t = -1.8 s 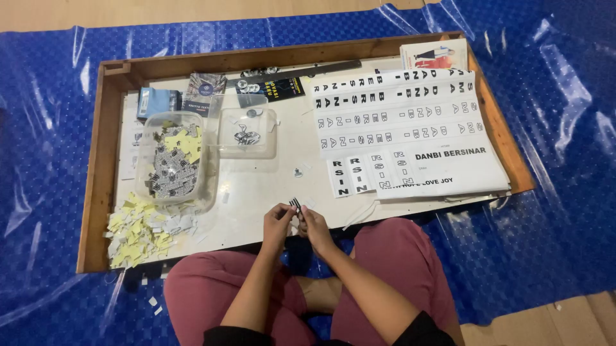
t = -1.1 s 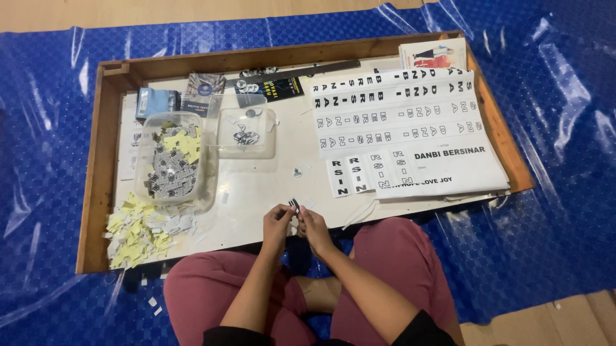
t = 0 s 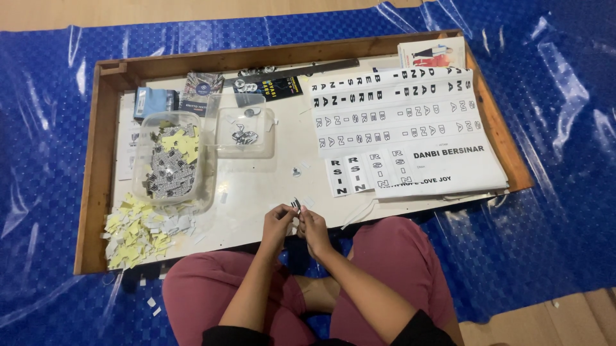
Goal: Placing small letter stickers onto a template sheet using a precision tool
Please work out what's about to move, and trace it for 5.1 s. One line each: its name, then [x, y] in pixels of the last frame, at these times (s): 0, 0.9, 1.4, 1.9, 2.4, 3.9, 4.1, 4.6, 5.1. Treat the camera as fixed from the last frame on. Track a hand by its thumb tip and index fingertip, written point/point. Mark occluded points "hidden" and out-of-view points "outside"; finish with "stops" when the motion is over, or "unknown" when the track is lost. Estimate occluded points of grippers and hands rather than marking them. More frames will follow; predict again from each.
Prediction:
black precision tweezers: [298, 208] [311, 201] [299, 208] stops
right hand: [303, 206]/[301, 220] [303, 206]/[303, 205] [302, 202]/[297, 217] [301, 203]/[299, 219] stops

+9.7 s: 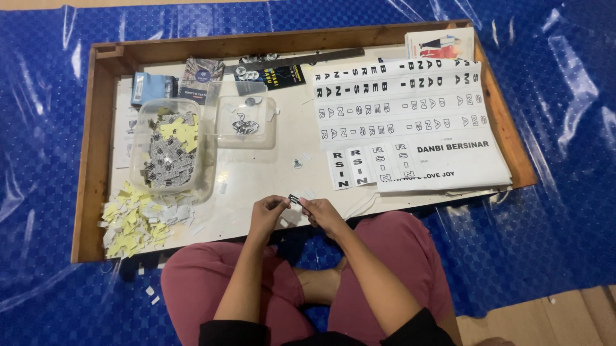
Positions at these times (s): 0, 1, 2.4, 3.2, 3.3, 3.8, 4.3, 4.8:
black precision tweezers: [301, 205] [302, 205] [312, 192] stops
left hand: [290, 200]/[290, 202] [292, 201]/[292, 202] [295, 202]/[297, 203] [296, 201]/[298, 201] [297, 201]/[299, 201] [297, 201]/[299, 202] [298, 201]/[298, 201] [302, 205]/[300, 205]
right hand: [300, 197]/[307, 214] [300, 197]/[307, 214] [302, 199]/[303, 197] stops

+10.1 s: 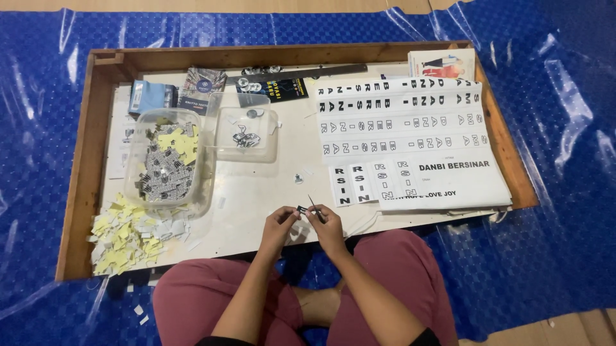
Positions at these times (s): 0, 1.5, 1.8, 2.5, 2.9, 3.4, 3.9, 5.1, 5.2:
black precision tweezers: [317, 209] [305, 214] [305, 213] [306, 215] [306, 215] [306, 215] [305, 215] [316, 208] [316, 208]
right hand: [306, 213]/[308, 212] [306, 213]/[314, 230] [307, 213]/[314, 229] [307, 213]/[315, 230] [307, 213]/[316, 230] [307, 214]/[314, 230] [308, 215]/[316, 230] [307, 215]/[306, 213] [307, 215]/[307, 212]

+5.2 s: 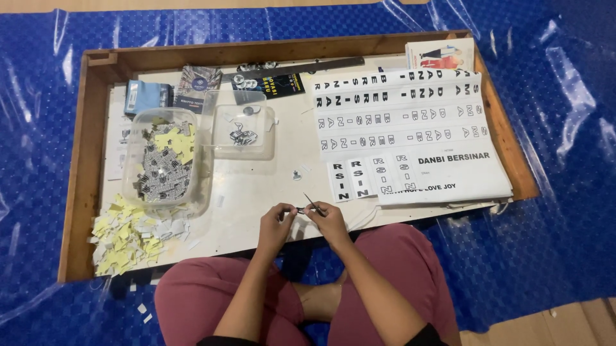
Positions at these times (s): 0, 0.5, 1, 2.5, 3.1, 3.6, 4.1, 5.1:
small black letter sticker: [300, 210] [298, 210] [288, 201] [291, 201] [301, 208] [299, 210] [303, 207] [286, 205]
black precision tweezers: [314, 205] [310, 208] [300, 215] [310, 202] [316, 202] [315, 205] [317, 202] [298, 211]
right hand: [305, 211]/[305, 209] [303, 211]/[304, 209] [295, 217]/[302, 223] [314, 208]/[311, 221] [307, 207]/[307, 208] [305, 210]/[306, 210] [309, 207]/[308, 207] [302, 210]/[306, 229]

